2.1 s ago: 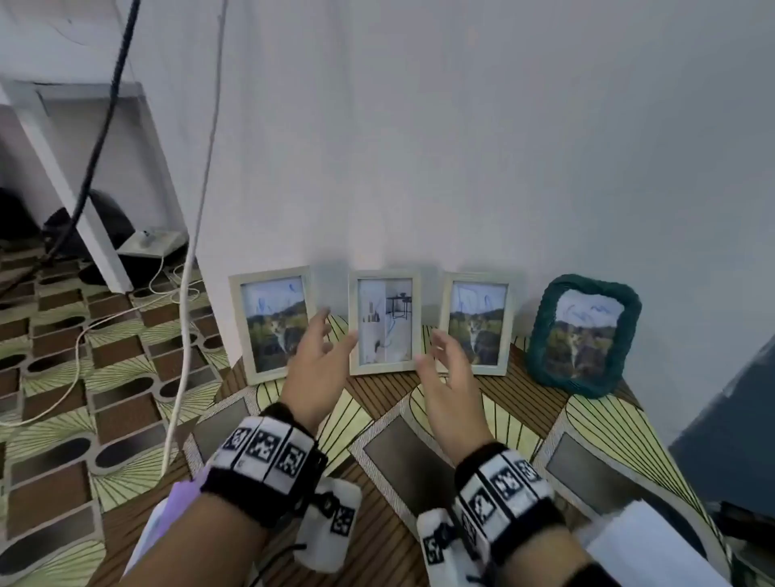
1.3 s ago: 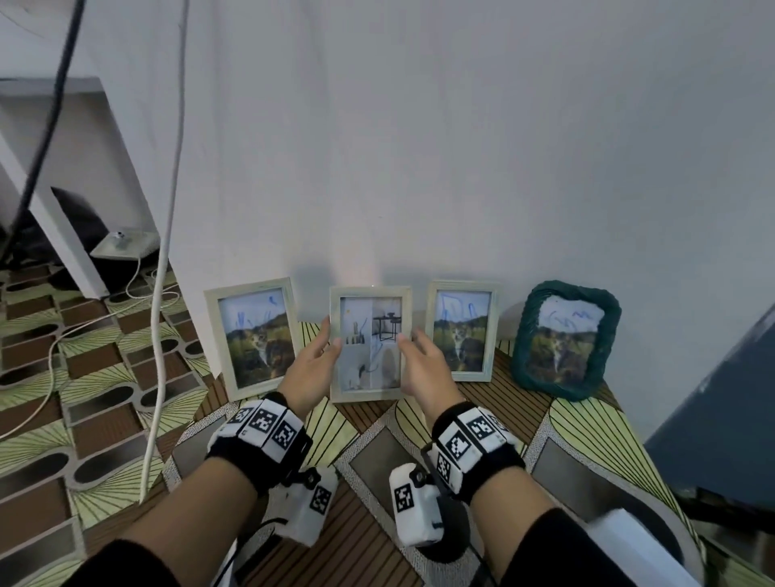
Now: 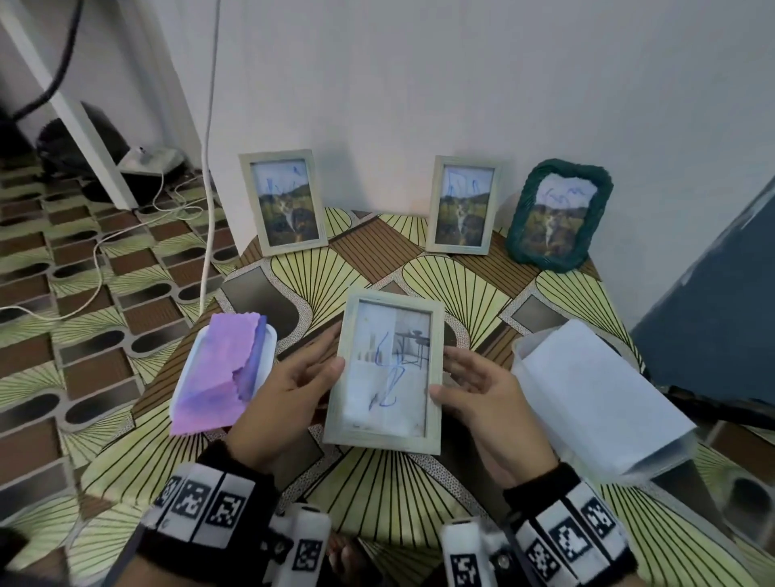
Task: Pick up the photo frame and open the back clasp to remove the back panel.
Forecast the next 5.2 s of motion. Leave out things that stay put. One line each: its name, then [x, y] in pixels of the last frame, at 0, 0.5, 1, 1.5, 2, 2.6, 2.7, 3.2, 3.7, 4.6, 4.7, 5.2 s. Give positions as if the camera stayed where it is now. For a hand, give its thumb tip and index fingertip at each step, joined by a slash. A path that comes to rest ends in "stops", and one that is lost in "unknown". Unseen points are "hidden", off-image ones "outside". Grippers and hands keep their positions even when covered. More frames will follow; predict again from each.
pale wooden photo frame: [387, 370] [388, 408] [409, 414] [438, 415] [454, 404] [392, 403] [385, 409] [395, 430] [395, 429] [392, 421] [392, 421] [384, 426]
brown back panel with stand: hidden hidden hidden hidden hidden [394, 405] [386, 411] [395, 430] [395, 429] [392, 421] [392, 421] [384, 426]
room picture print with white back: [389, 370] [389, 407] [409, 413] [438, 413] [452, 404] hidden hidden hidden hidden hidden hidden hidden
left hand: [341, 364]/[348, 323] [362, 417]/[375, 386] [376, 421]/[396, 396] [398, 411]/[418, 396] [428, 392]/[437, 419] [373, 361]/[393, 336] [359, 382]/[379, 343] [353, 411]/[361, 365] [364, 412]/[364, 374] [354, 391]/[352, 372] [354, 392]/[352, 371] [350, 386]/[355, 353]
right hand: [432, 391]/[442, 350] [435, 420]/[433, 385] [456, 400]/[475, 360] [499, 377]/[517, 347] [492, 371]/[492, 349] [403, 418]/[388, 369] [397, 431]/[380, 379] [440, 405]/[430, 395] [421, 406]/[443, 410] [418, 399]/[422, 368] [418, 398]/[419, 369] [433, 395]/[421, 387]

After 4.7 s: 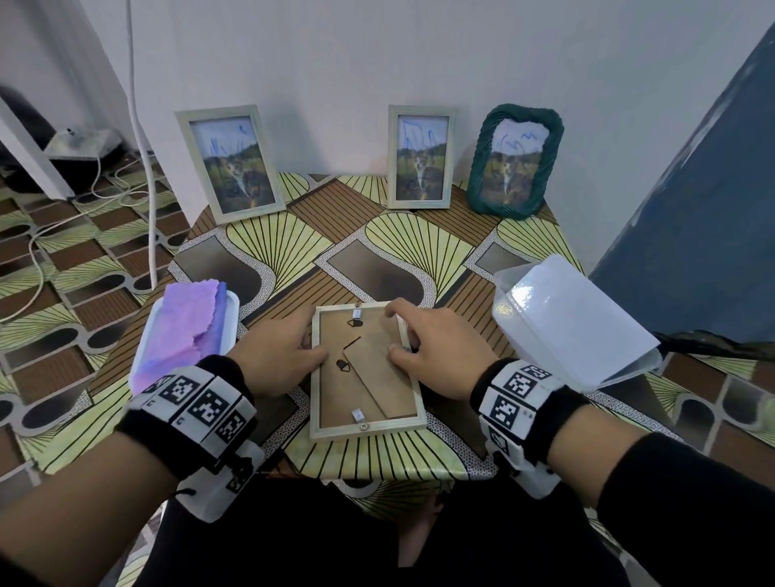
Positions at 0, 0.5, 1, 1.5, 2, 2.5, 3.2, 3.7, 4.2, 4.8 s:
pale wooden photo frame: [364, 369] [358, 375] [359, 373] [360, 368] [369, 353] [368, 351] [367, 351] [367, 351] [358, 362] [369, 364]
brown back panel with stand: [364, 369] [358, 375] [357, 374] [356, 371] [367, 354] [367, 349] [366, 349] [363, 349] [356, 360] [368, 364]
left hand: [324, 345]/[321, 326] [320, 341]/[322, 309] [324, 440]/[342, 408] [302, 432]/[306, 379] [317, 363]/[317, 325] [318, 339]/[307, 323] [309, 328]/[305, 314] [313, 333]/[307, 306] [308, 344]/[302, 339] [324, 389]/[321, 396]
right hand: [388, 343]/[387, 316] [403, 339]/[391, 333] [384, 336]/[372, 306] [412, 350]/[415, 356] [418, 345]/[429, 337] [413, 332]/[426, 329] [418, 320]/[431, 329] [428, 333]/[442, 348] [423, 347]/[433, 366] [423, 352]/[410, 347]

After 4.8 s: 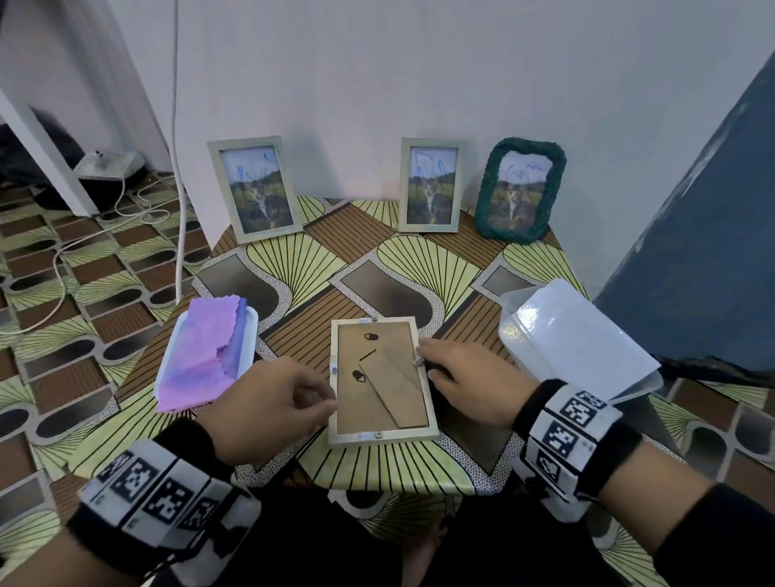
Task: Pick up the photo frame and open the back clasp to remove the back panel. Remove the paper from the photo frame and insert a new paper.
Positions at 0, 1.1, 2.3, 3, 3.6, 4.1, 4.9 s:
brown back panel with stand: [380, 379] [382, 378] [274, 384] [317, 401] stops
left hand: [337, 403]/[334, 409] [387, 383]/[393, 352] [285, 375]/[298, 363] [348, 357]/[354, 341] [378, 356]/[376, 332] [377, 343]/[373, 335] [380, 334]/[376, 327]
right hand: [432, 370]/[419, 365] [423, 383]/[410, 348] [430, 384]/[415, 368] [407, 362]/[401, 344] [400, 347]/[404, 337] [401, 338]/[405, 333] [401, 328]/[403, 332]

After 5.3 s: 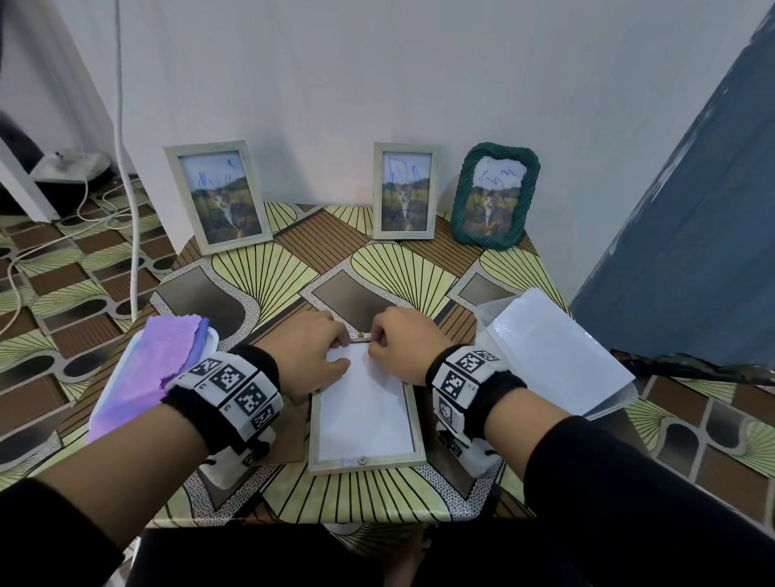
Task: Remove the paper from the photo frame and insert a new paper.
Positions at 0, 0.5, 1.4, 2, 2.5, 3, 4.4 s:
pale wooden photo frame: [364, 402] [365, 402] [362, 406] [346, 410] [346, 411] [352, 406] [350, 405]
room picture print with white back: [364, 402] [365, 402] [362, 406] [346, 410] [346, 411] [352, 406] [350, 404]
left hand: [352, 354]/[350, 341] [356, 366]/[348, 343] [329, 371]/[330, 351] [339, 362]/[329, 344] [337, 359]/[327, 343] [333, 357]/[332, 342] [343, 357]/[322, 345]
right hand: [373, 340]/[377, 347] [376, 344]/[382, 349] [377, 354]/[379, 346] [382, 377]/[393, 361] [379, 378]/[395, 359] [380, 367]/[388, 351] [380, 375]/[392, 350]

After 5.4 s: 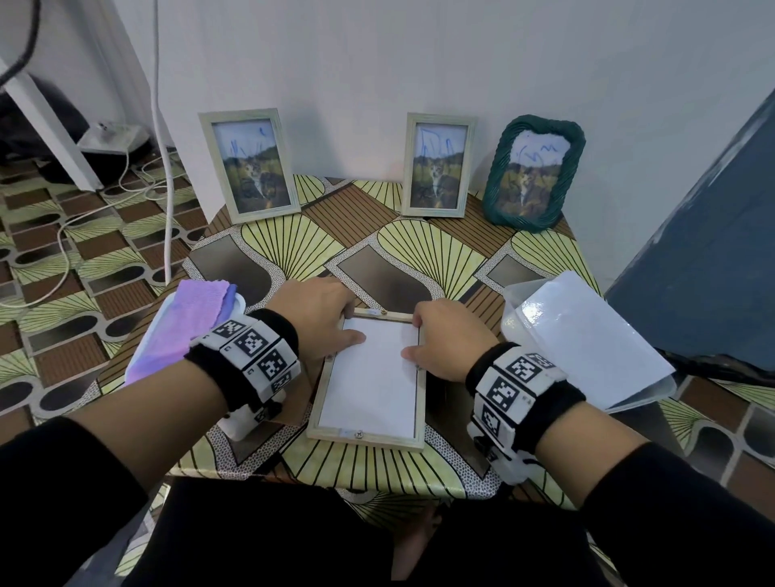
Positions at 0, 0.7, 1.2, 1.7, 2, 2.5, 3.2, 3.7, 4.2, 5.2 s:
room picture print with white back: [371, 378] [371, 377] [371, 376] [371, 376] [371, 376] [368, 375] [375, 356] [354, 288] [437, 348] [526, 389]
left hand: [366, 331]/[347, 316] [366, 330]/[337, 320] [366, 332]/[342, 319] [366, 330]/[340, 319] [365, 331]/[342, 318] [365, 331]/[343, 318] [350, 331]/[348, 293] [330, 262]/[338, 246] [402, 303]/[406, 267] [484, 365]/[463, 361]
right hand: [402, 348]/[416, 329] [404, 340]/[415, 329] [408, 340]/[419, 331] [410, 337]/[414, 329] [403, 349]/[413, 324] [400, 349]/[407, 325] [415, 296]/[418, 306] [444, 290]/[441, 263] [525, 374]/[526, 324] [548, 363]/[529, 327]

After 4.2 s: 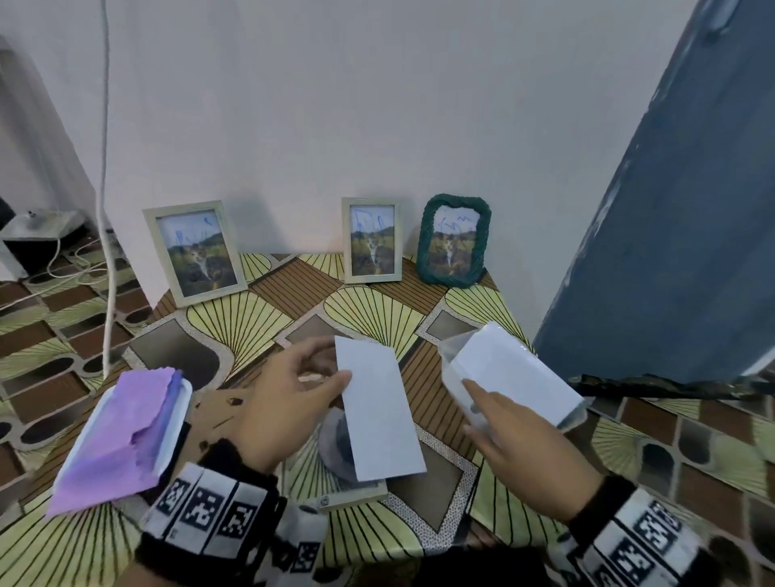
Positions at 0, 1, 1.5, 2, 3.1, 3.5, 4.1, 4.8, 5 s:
room picture print with white back: [379, 409] [465, 435] [468, 437] [478, 443] stops
white photo paper sheet: [515, 378] [515, 378] [515, 378] [510, 391] [506, 393] [507, 392] [504, 387] [521, 350] [526, 297]
left hand: [346, 371]/[346, 337] [430, 418]/[410, 417] [440, 403]/[423, 402] [475, 385]/[457, 352] [472, 387]/[444, 340] [471, 389]/[436, 339] [470, 387]/[440, 340] [470, 384]/[437, 338] [449, 343]/[435, 313]
right hand: [463, 422]/[459, 375] [481, 409]/[462, 377] [492, 396]/[481, 388] [506, 326]/[504, 331] [498, 334]/[490, 329] [498, 330]/[494, 326] [506, 312]/[502, 309] [535, 299]/[529, 297] [543, 258]/[537, 255]

